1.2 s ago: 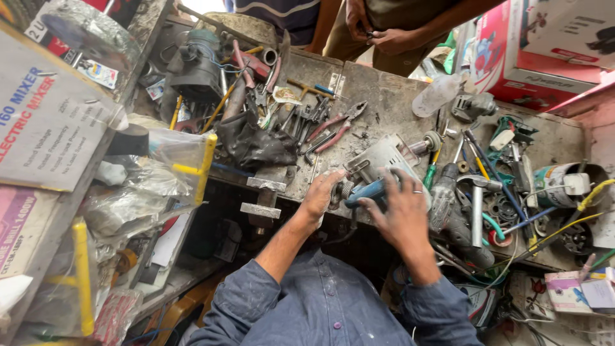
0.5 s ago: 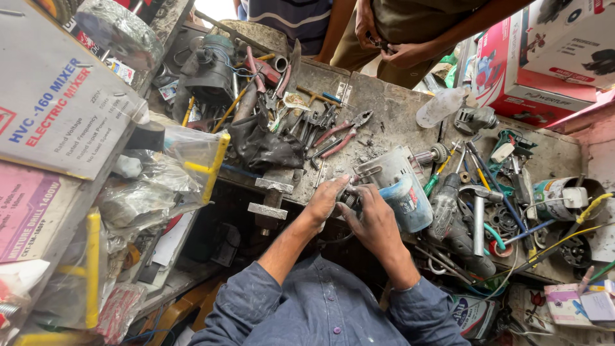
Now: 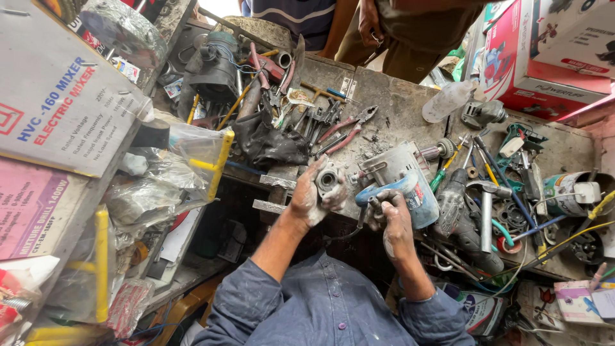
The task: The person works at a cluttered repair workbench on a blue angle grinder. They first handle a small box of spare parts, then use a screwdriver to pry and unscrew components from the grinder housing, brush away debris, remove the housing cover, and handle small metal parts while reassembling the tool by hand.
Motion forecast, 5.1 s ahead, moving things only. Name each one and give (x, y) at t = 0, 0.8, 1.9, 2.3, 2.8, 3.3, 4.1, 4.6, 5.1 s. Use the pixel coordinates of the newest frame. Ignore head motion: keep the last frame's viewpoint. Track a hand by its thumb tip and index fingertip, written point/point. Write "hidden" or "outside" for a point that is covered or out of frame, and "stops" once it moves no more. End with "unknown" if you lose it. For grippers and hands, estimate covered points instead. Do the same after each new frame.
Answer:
round metal gear and bearing housing: (329, 183) (336, 190) (344, 199) (346, 204) (344, 206) (346, 201) (344, 205) (346, 202) (347, 208)
metal socket wrench: (381, 204) (346, 204) (353, 218) (359, 230) (357, 228) (365, 224) (365, 225) stops
left hand: (322, 156)/(339, 182) (332, 171)/(348, 189) (346, 183)/(350, 203) (355, 193)/(355, 194) (347, 189)/(344, 202) (351, 219)/(355, 186) (349, 222)/(358, 200) (352, 211)/(356, 193) (350, 227)/(358, 204)
right hand: (386, 204)/(378, 199) (344, 219)/(339, 193) (348, 227)/(346, 213) (358, 228)/(344, 203) (356, 228)/(343, 211) (367, 224)/(349, 206) (367, 222)/(349, 203) (369, 224)/(350, 204) (370, 225)/(353, 207)

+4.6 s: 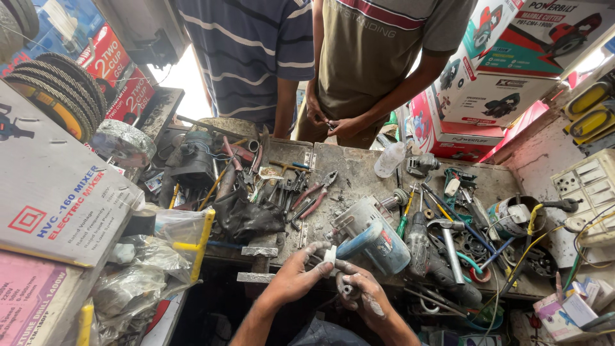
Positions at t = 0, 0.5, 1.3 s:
round metal gear and bearing housing: (324, 259) (325, 264) (337, 259)
metal socket wrench: (347, 281) (349, 284) (361, 283)
left hand: (331, 267)/(331, 250) (331, 282)/(335, 259) (344, 272)/(341, 243)
right hand: (349, 277)/(329, 262) (350, 278)/(332, 264) (360, 269)/(346, 266)

